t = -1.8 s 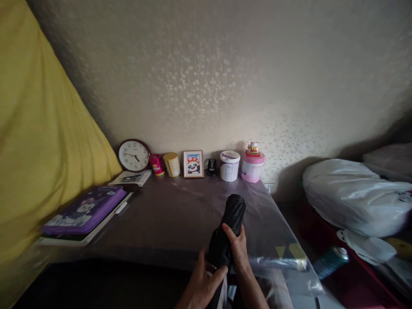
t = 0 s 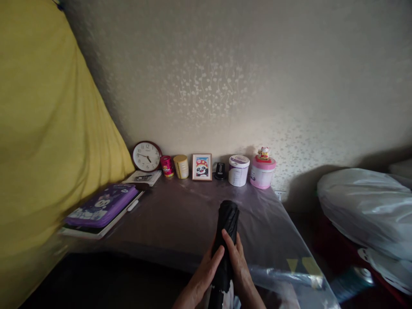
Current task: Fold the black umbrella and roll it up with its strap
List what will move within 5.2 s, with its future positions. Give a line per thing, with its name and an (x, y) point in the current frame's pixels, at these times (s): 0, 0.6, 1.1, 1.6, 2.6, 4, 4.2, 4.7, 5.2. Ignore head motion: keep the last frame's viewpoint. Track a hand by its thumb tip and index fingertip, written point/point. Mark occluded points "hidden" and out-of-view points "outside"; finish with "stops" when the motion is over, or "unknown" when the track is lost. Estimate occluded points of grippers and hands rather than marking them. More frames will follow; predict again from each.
left hand: (223, 246)/(222, 233) (224, 247)/(225, 234) (228, 251)/(223, 230) (232, 263)/(214, 236) (232, 266)/(232, 266) (231, 263)/(229, 260) (232, 265)/(228, 257) (234, 272)/(227, 259) (231, 278)/(220, 251)
right hand: (224, 237)/(228, 230) (223, 236)/(225, 227) (223, 232)/(227, 225) (234, 230)/(229, 227) (235, 233)/(232, 230) (231, 232)/(230, 230) stops

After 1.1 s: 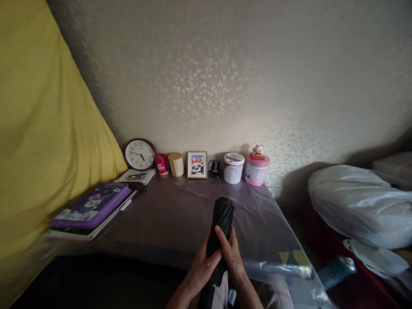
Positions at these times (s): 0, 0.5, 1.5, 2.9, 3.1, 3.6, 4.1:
black folding umbrella: (219, 241) (223, 244) (225, 246) (224, 246) (224, 245) stops
left hand: (223, 247)/(218, 227) (226, 258)/(209, 233) (227, 262)/(227, 262) (226, 259)/(223, 256) (227, 260)/(223, 253) (228, 267)/(222, 255) (226, 273)/(215, 248)
right hand: (218, 228)/(222, 222) (229, 227)/(224, 224) (229, 229)/(227, 227) (226, 228)/(225, 226) stops

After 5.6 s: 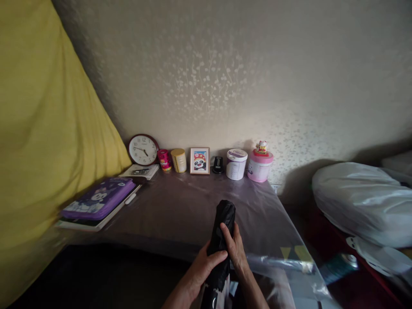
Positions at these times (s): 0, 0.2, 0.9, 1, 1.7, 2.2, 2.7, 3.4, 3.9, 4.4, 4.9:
black folding umbrella: (220, 244) (220, 243) (215, 239) (216, 239) (214, 237) (219, 234) (223, 231) (225, 235) (230, 236) (226, 241) (225, 230)
left hand: (228, 250)/(226, 243) (228, 249)/(227, 245) (217, 239)/(219, 250) (217, 239)/(220, 251) (216, 236)/(218, 245) (224, 238)/(224, 241) (229, 243)/(227, 228) (232, 244)/(231, 231) (233, 255)/(229, 228) (231, 243)/(232, 243) (223, 237)/(222, 240)
right hand: (223, 224)/(225, 218) (226, 223)/(226, 217) (238, 240)/(234, 235) (236, 243)/(232, 237) (246, 253)/(239, 236) (241, 229)/(235, 231) (237, 236)/(228, 238) (228, 234)/(231, 226) (234, 212)/(244, 207) (238, 210)/(236, 208) (238, 210)/(240, 206)

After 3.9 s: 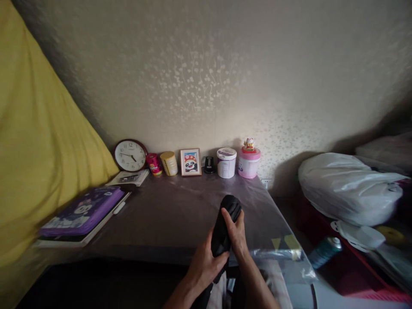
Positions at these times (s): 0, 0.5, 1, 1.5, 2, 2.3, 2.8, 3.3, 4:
black folding umbrella: (222, 234) (219, 239) (218, 229) (213, 229) (212, 231) (211, 231) (211, 228) (208, 227) (205, 224)
left hand: (225, 252)/(221, 226) (223, 241)/(225, 241) (216, 235)/(215, 239) (210, 241)/(196, 225) (204, 259)/(204, 232) (202, 261)/(204, 233) (202, 251)/(196, 230) (191, 247)/(187, 227) (179, 250)/(190, 226)
right hand: (225, 209)/(235, 204) (229, 207)/(228, 206) (230, 208)/(232, 203) (233, 218)/(231, 217) (218, 226)/(214, 216) (217, 225)/(215, 223) (240, 225)/(238, 224) (246, 221)/(244, 219) (246, 222)/(243, 220)

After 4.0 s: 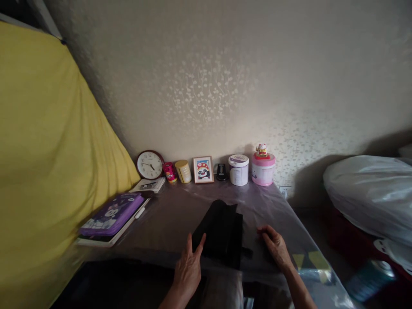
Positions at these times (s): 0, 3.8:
black folding umbrella: (218, 233) (238, 229)
left hand: (192, 259)/(202, 235) (229, 261)/(226, 239)
right hand: (261, 233)/(259, 231) (281, 251)/(276, 248)

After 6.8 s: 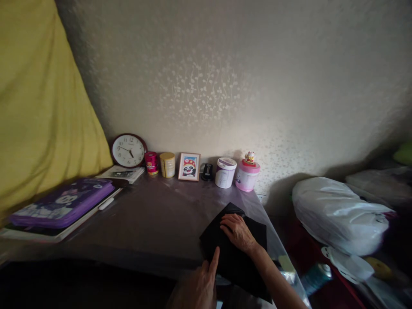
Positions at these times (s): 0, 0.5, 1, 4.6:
right hand: (222, 226)/(220, 226) (233, 209)/(230, 206) (243, 211)/(239, 209) (232, 215)/(228, 210)

